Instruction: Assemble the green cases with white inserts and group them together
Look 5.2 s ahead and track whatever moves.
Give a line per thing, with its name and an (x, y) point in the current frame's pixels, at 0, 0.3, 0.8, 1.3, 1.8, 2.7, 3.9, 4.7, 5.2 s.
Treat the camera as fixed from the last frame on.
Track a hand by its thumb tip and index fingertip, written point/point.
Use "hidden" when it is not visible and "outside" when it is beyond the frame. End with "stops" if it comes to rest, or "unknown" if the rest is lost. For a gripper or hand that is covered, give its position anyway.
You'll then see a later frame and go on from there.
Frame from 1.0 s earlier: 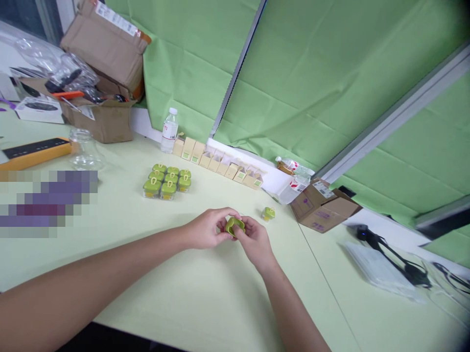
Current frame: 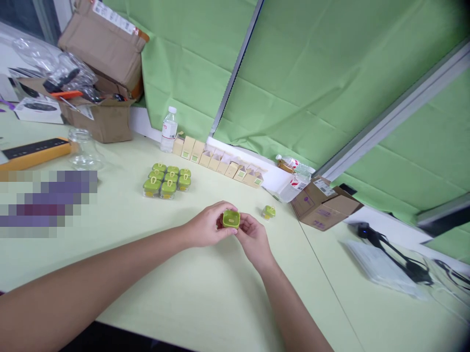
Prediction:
green case lid: (231, 219) (232, 223) (240, 215) (240, 216) (239, 216) (237, 219) (240, 218) (236, 212) (238, 213)
white insert: hidden hidden hidden (220, 214) (224, 208) (231, 210) (232, 213) (232, 215) (235, 222)
left hand: (236, 230)/(239, 214) (233, 233)/(243, 220) (230, 223)/(233, 209) (220, 219)/(222, 214) (222, 215)/(227, 206) (234, 214)/(233, 204) (235, 217)/(235, 208) (234, 224)/(233, 204) (232, 214)/(234, 207)
right hand: (229, 227)/(231, 219) (235, 229)/(230, 225) (242, 220)/(238, 218) (243, 223)/(242, 227) (244, 222)/(239, 224) (239, 222)/(235, 222) (237, 220)/(233, 210) (241, 213)/(234, 214) (240, 217)/(230, 219)

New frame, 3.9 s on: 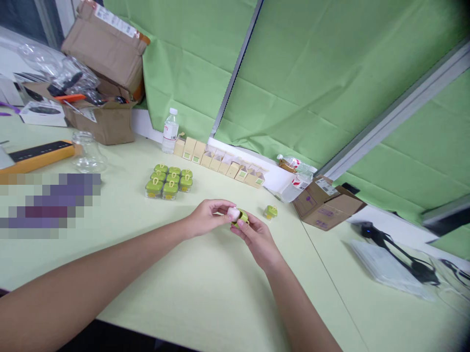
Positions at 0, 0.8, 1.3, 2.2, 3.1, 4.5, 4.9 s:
white insert: (234, 213) (234, 216) (237, 222) (231, 227) (233, 223) (239, 220) (240, 221)
left hand: (237, 218)/(237, 208) (236, 225)/(234, 204) (233, 214)/(235, 207) (232, 223)/(239, 220) (233, 215)/(234, 228) (236, 219)/(236, 226) (236, 220)/(238, 224)
right hand: (239, 220)/(235, 210) (243, 214)/(236, 214) (242, 217)/(232, 220) (237, 218)/(230, 224) (240, 214)/(227, 226) (246, 213)/(237, 215) (248, 214)/(240, 215)

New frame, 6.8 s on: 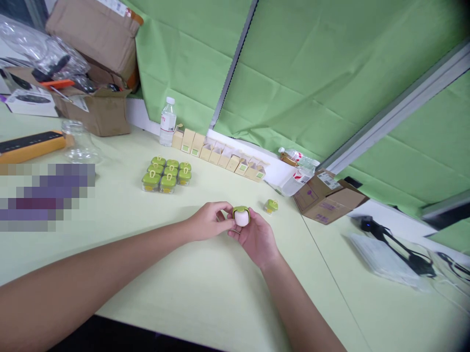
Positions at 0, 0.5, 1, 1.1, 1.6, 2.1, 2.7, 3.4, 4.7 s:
green case lid: (242, 213) (240, 212) (240, 212) (240, 212) (240, 211) (240, 211) (250, 208) (243, 212) (283, 213)
clear case base: hidden hidden hidden hidden hidden hidden (238, 218) (241, 220) (280, 219)
right hand: (247, 208)/(237, 211) (247, 207)/(237, 211) (246, 207)/(237, 210) (246, 207)/(236, 211) (247, 207)/(236, 210) (247, 206)/(238, 210) (246, 209)/(253, 206) (240, 214)/(245, 210) (283, 218)/(288, 207)

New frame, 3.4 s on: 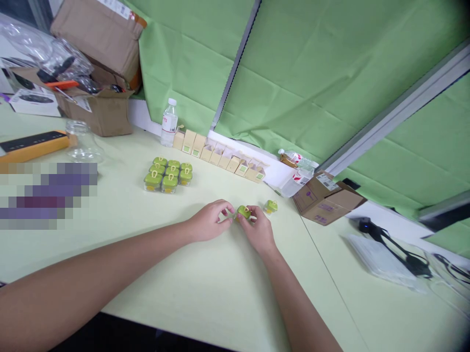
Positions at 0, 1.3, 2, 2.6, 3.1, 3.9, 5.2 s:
green case lid: (244, 212) (283, 214) stops
clear case base: (242, 220) (280, 220) (279, 217) hidden hidden (279, 216) (279, 216)
green case lid: (170, 181) (170, 181) (170, 181) (170, 181) (190, 197) (222, 222) (233, 215)
left hand: (231, 220)/(235, 215) (230, 224)/(233, 223) (226, 220)/(230, 218) (202, 186)/(208, 182) (192, 190)/(203, 190) (226, 237)/(237, 215) (223, 222)/(241, 213)
right hand: (241, 214)/(245, 210) (282, 218)/(287, 208) (277, 215)/(288, 207) (278, 210)/(287, 203) (270, 210)/(275, 202) (227, 221)/(226, 219) (234, 218)/(233, 210)

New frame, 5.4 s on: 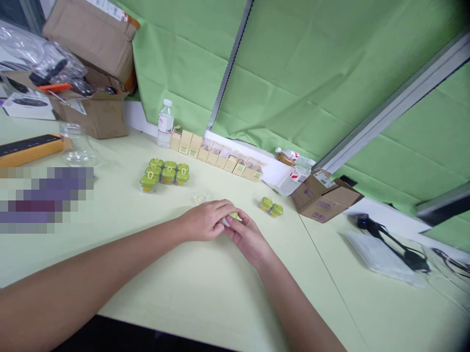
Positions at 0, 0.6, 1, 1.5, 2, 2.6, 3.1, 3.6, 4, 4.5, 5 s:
green case lid: (233, 215) (238, 219) (234, 218) (230, 216) (220, 210) (223, 210) (223, 212) (232, 217) (233, 217) (229, 218) (228, 207)
white insert: (226, 222) (229, 226) (229, 223) (229, 229) (231, 223) (235, 218) hidden hidden hidden hidden hidden
left hand: (220, 223)/(242, 214) (225, 224)/(246, 219) (223, 223)/(245, 215) (220, 219)/(239, 213) (218, 208)/(226, 207) (220, 211)/(228, 208) (225, 214)/(230, 209) (228, 227)/(241, 212) (229, 226)/(241, 212) (225, 223)/(237, 215) (234, 221)/(234, 203)
right hand: (229, 218)/(227, 210) (228, 222)/(227, 213) (227, 225)/(226, 213) (231, 234)/(224, 218) (229, 226)/(226, 216) (240, 225)/(229, 209) (234, 220)/(229, 208) (240, 220)/(233, 212) (244, 225)/(233, 214) (239, 223)/(232, 220) (236, 216)/(233, 212)

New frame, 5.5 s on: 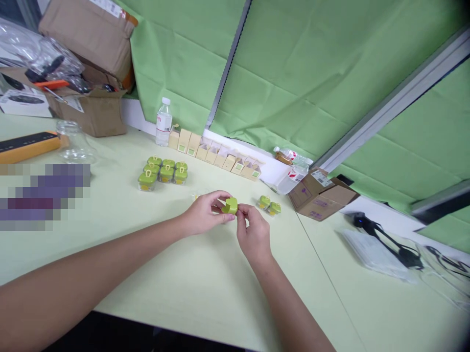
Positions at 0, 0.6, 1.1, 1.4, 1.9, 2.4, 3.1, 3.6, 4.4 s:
left hand: (234, 217)/(233, 200) (234, 217)/(236, 203) (233, 218)/(236, 204) (233, 216)/(233, 208) (233, 218)/(235, 210) (233, 224)/(235, 216) (228, 213)/(230, 216) (225, 217)/(227, 216) (228, 208)/(227, 202)
right hand: (241, 213)/(237, 210) (241, 213)/(235, 206) (243, 214)/(236, 207) (237, 209)/(239, 206) (239, 211)/(238, 206) (238, 214)/(239, 209) (237, 212)/(235, 207) (229, 222)/(231, 207) (231, 215)/(237, 208)

